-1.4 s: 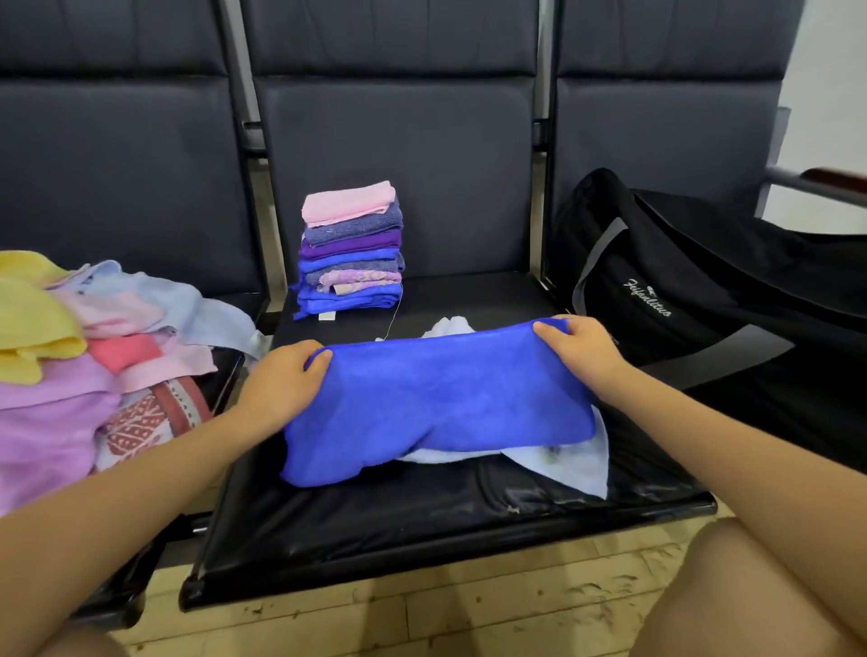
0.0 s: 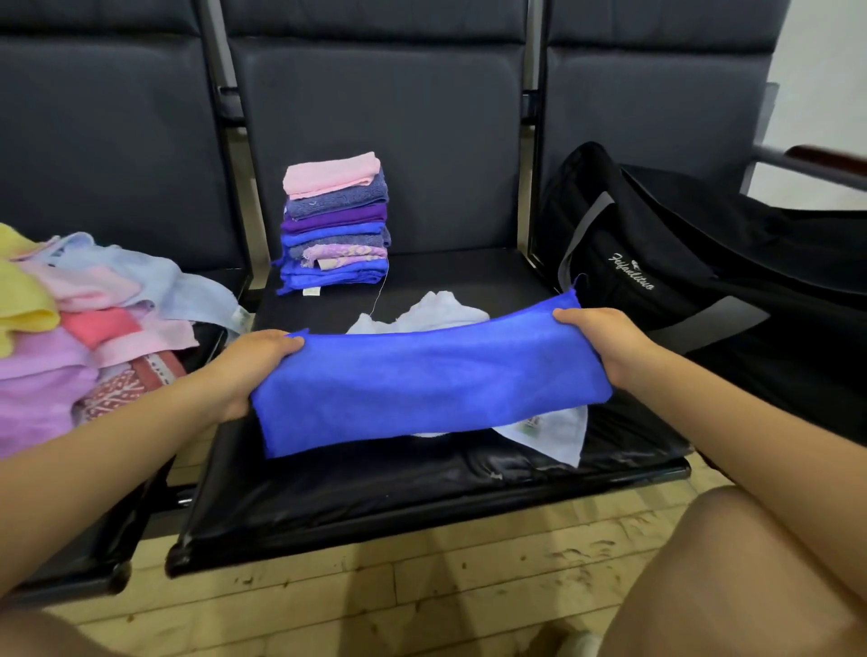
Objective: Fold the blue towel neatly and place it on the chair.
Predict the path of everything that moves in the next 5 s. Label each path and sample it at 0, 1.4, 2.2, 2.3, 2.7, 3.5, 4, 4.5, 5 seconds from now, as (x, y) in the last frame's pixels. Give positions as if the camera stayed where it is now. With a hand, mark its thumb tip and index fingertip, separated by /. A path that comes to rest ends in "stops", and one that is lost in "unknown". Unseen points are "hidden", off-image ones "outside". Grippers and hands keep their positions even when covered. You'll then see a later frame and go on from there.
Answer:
royal blue towel: (433, 382) (412, 430) (413, 412) (410, 413) (402, 422) (407, 428) (405, 419) (408, 422) (356, 422)
left hand: (304, 341)/(311, 349) (377, 411)/(381, 416) (406, 344)/(414, 350) (391, 345)/(400, 354) (393, 377)/(394, 374) (395, 385)/(400, 358) (415, 364)/(416, 376) (358, 362)/(367, 364) (324, 358)/(352, 375)
right hand: (549, 314)/(549, 323) (479, 363)/(496, 371) (468, 375)/(482, 380) (459, 377)/(475, 392) (447, 365)/(449, 371) (448, 351)/(450, 347) (442, 389)/(478, 402) (454, 388)/(461, 399) (386, 346)/(368, 365)

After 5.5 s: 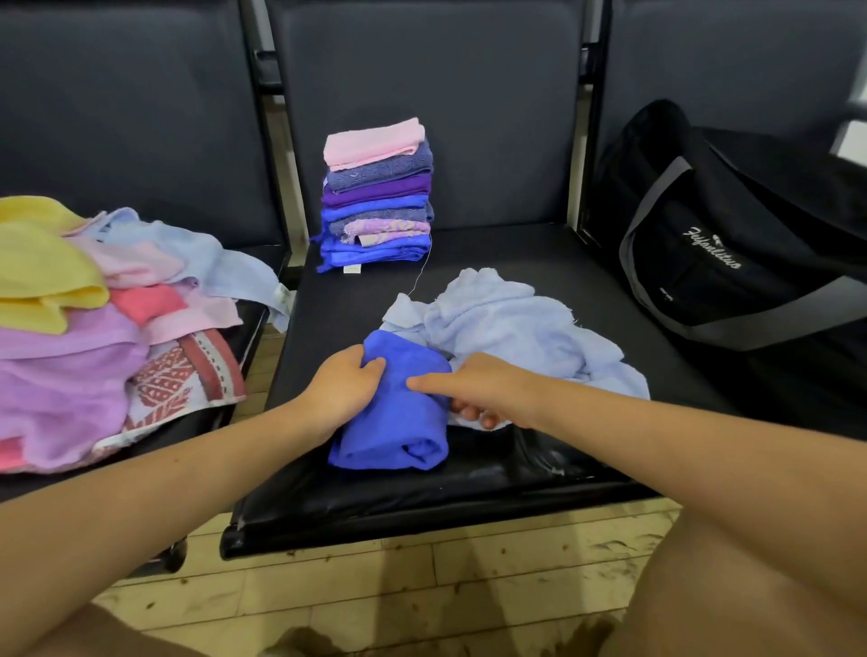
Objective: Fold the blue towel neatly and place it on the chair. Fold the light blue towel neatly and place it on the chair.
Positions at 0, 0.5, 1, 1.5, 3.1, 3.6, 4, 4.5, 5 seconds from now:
royal blue towel: (393, 406) (416, 349) (406, 281) (400, 136) (376, 132) stops
light blue striped towel: (494, 320) (494, 320) (494, 320) (494, 320) (531, 284) (539, 295) (499, 257) (478, 323) (455, 314)
left hand: (374, 358)/(374, 373) (375, 295)/(403, 314) (367, 217)/(366, 210) (342, 130)/(331, 111) (423, 330)/(432, 349) unknown
right hand: (410, 384)/(443, 399) (411, 317)/(399, 310) (432, 297)/(427, 305) (454, 118)/(447, 113) (524, 208)/(508, 223) (554, 232)/(546, 238) (614, 189)/(606, 185) (520, 302)/(526, 284) (526, 313)/(534, 322)

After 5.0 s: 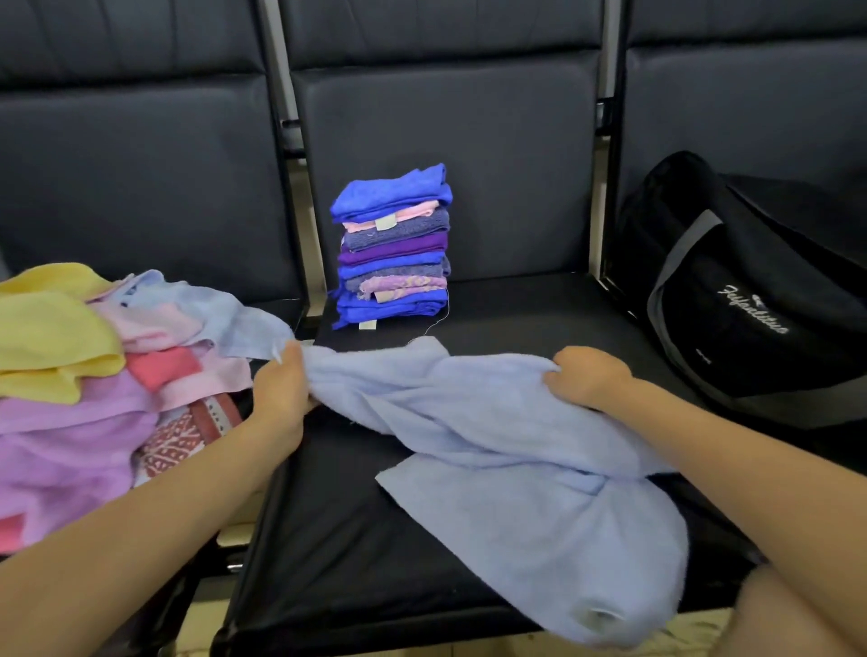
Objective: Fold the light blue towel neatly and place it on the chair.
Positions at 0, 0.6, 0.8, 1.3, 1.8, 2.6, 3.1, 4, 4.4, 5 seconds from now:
light blue striped towel: (467, 402) (458, 411) (468, 409) (468, 409) (473, 363) (498, 382) (496, 381) (480, 390) (474, 386) (484, 389)
light blue towel with barcode label: (549, 542) (549, 542) (549, 542) (549, 542) (549, 542) (549, 542) (482, 544) (460, 536) (460, 536) (448, 516)
left hand: (296, 344)/(311, 351) (338, 367)/(340, 370) (345, 365)/(345, 368) (341, 355)/(345, 354) (327, 275)/(341, 276) (458, 424)/(428, 462) (437, 370)/(444, 381) (374, 368)/(377, 374) (394, 402)/(389, 425) (439, 382)/(433, 395)
right hand: (548, 372)/(557, 382) (452, 387)/(462, 377) (464, 390)/(478, 389) (456, 372)/(448, 385) (529, 267)/(524, 254) (559, 402)/(598, 400) (551, 371)/(554, 383) (561, 355)/(558, 366) (535, 344)/(538, 359) (495, 419)/(489, 406)

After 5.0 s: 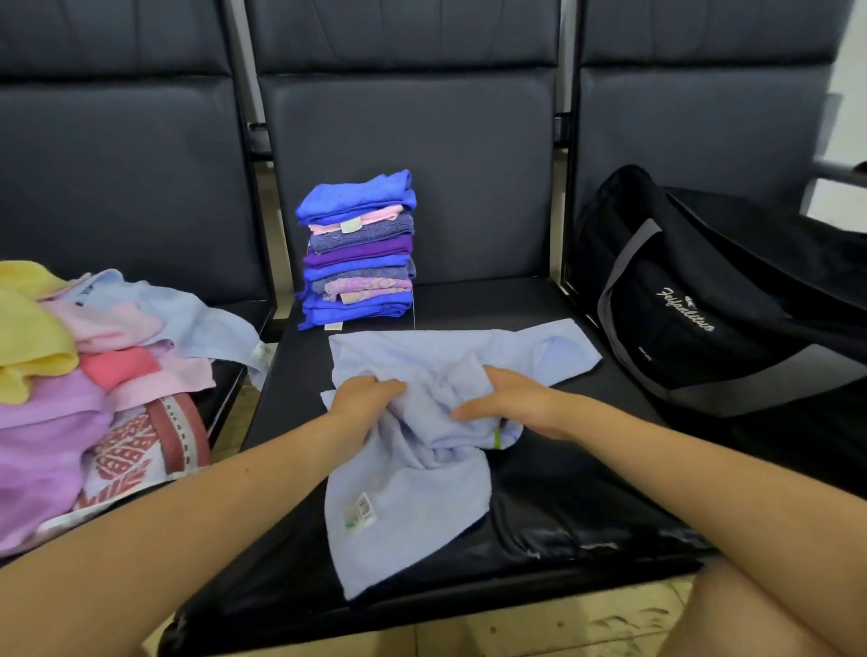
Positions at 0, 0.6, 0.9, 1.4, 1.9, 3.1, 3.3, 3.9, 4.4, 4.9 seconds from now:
light blue striped towel: (440, 386) (475, 294) (464, 394) (470, 434) (457, 453) (473, 404) (471, 403) (469, 405) (473, 399) (472, 409)
left hand: (400, 381)/(393, 393) (364, 147)/(405, 179) (348, 287)/(360, 294) (374, 425)/(387, 422) (397, 450)/(392, 423) (457, 430)/(447, 415) (465, 446)/(429, 456) (387, 364)/(372, 371) (362, 333)/(351, 349) (373, 342)/(372, 337)
right hand: (450, 415)/(446, 403) (582, 150)/(554, 169) (563, 265)/(556, 278) (544, 443)/(541, 406) (491, 529)/(496, 498) (481, 430)/(508, 450) (482, 414)/(499, 446) (579, 349)/(580, 362) (586, 333)/(585, 343) (549, 327)/(556, 331)

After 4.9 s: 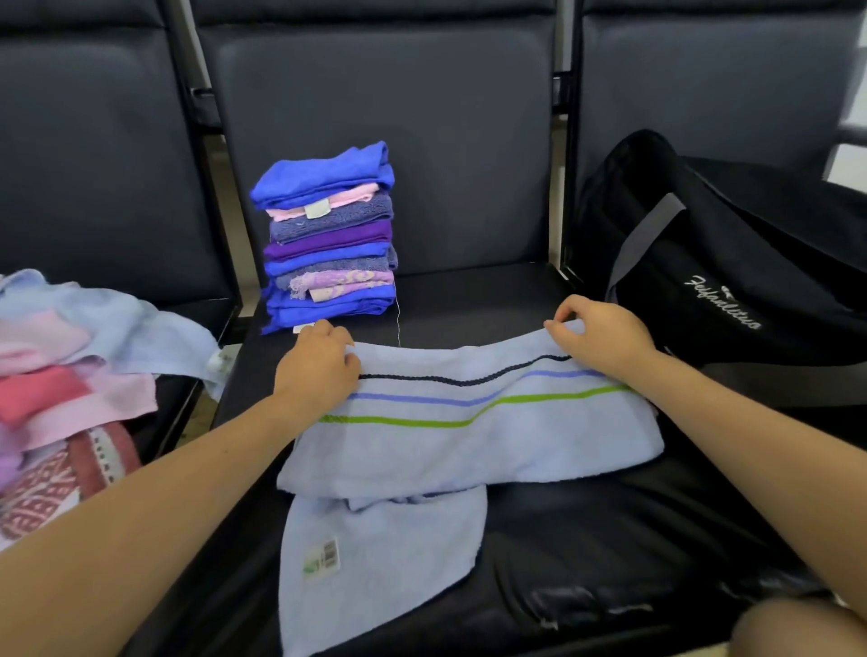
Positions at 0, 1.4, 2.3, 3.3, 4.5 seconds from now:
light blue striped towel: (467, 420) (440, 249) (424, 383) (432, 455) (432, 473)
left hand: (351, 345)/(350, 338) outside/(161, 7) (58, 3)/(99, 20) (287, 335)/(284, 309) (446, 577)/(456, 508)
right hand: (554, 321)/(562, 326) outside/(688, 13) outside (533, 312)/(537, 273) (644, 510)/(704, 515)

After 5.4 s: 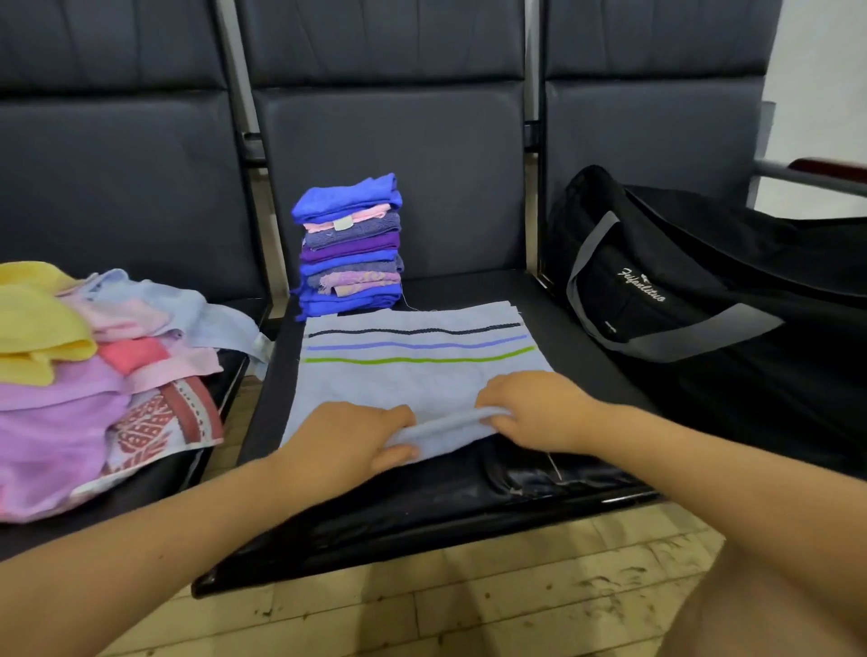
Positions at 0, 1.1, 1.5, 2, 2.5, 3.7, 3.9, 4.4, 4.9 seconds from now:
light blue striped towel: (420, 379) (439, 388) (435, 389) (432, 386) (394, 389) (401, 391) (404, 390) (393, 373) (395, 317)
left hand: (421, 446)/(402, 428) (327, 332)/(337, 340) (333, 332)/(329, 309) (374, 385)/(373, 365) (357, 380)/(363, 363) (358, 353)/(347, 380) (365, 366)/(357, 378) (361, 354)/(354, 369) (360, 271)/(347, 271)
right hand: (483, 412)/(484, 416) (526, 336)/(539, 346) (520, 333)/(538, 311) (507, 348)/(521, 353) (418, 364)/(423, 381) (407, 353)/(395, 358) (428, 370)/(429, 365) (392, 353)/(394, 349) (437, 296)/(420, 329)

